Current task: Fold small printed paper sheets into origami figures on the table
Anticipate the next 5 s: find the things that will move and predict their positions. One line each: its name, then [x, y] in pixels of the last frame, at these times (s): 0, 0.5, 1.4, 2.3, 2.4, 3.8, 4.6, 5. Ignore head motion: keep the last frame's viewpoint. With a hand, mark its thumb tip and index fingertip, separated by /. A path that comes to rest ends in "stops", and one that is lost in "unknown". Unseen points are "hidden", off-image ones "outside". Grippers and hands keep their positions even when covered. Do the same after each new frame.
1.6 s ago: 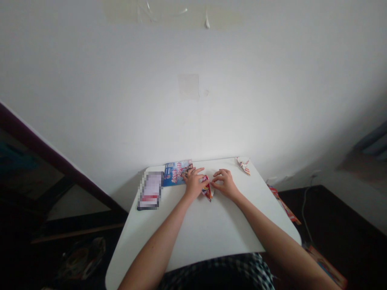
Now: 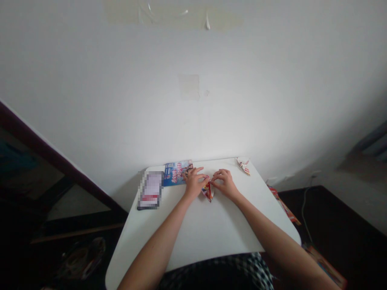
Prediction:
red and white folded printed paper: [208, 191] [208, 190] [207, 188] [203, 187] [203, 186] [212, 180] [210, 184] [210, 185]

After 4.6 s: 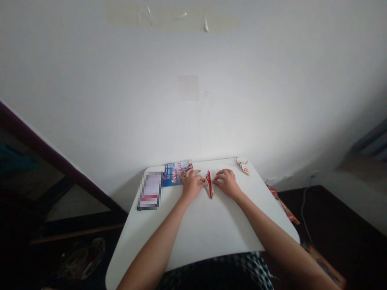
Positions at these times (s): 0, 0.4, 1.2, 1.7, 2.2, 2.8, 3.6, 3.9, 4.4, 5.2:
left hand: [206, 183]/[205, 184] [206, 184]/[205, 184] [204, 183]/[204, 185] [204, 183]/[204, 185] [205, 183]/[204, 182] [207, 187]/[206, 188] [208, 188]/[208, 184] stops

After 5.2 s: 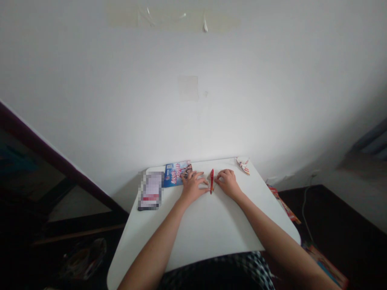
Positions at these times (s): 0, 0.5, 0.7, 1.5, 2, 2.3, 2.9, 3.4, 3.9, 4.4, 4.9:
red and white folded printed paper: [212, 181] [212, 184] [210, 184] [208, 184] [209, 185] [209, 188] [209, 190] [209, 191] [209, 192] [207, 192] [211, 184]
left hand: [209, 190]/[208, 185] [207, 184]/[206, 183] [205, 181]/[206, 183] [203, 181]/[204, 181] [204, 181]/[205, 182] [205, 180]/[205, 180] [205, 180]/[206, 180] [205, 179]/[206, 179] [205, 179]/[206, 179] [204, 177]/[206, 178] [206, 184]/[206, 181]
right hand: [216, 180]/[216, 179] [215, 181]/[214, 180] [214, 180]/[214, 180] [213, 181]/[213, 181] [213, 181]/[213, 181] [212, 181]/[213, 182] [212, 182]/[212, 182] [211, 183]/[211, 184] [211, 184]/[211, 185] [210, 186]/[210, 186] [215, 179]/[215, 180]

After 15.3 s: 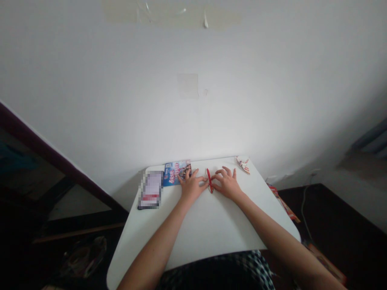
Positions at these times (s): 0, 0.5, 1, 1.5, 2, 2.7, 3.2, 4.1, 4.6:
left hand: [208, 184]/[207, 182] [208, 184]/[206, 182] [208, 185]/[206, 182] [208, 185]/[206, 181] [208, 184]/[207, 179] [208, 183]/[208, 176] [209, 183]/[207, 173] [203, 180]/[203, 180] [202, 176]/[203, 172]
right hand: [212, 185]/[211, 179] [212, 189]/[211, 179] [212, 191]/[211, 180] [212, 194]/[211, 180] [215, 181]/[212, 179] [215, 181]/[210, 175] [216, 181]/[210, 172] [214, 180]/[213, 179] [217, 176]/[218, 177]

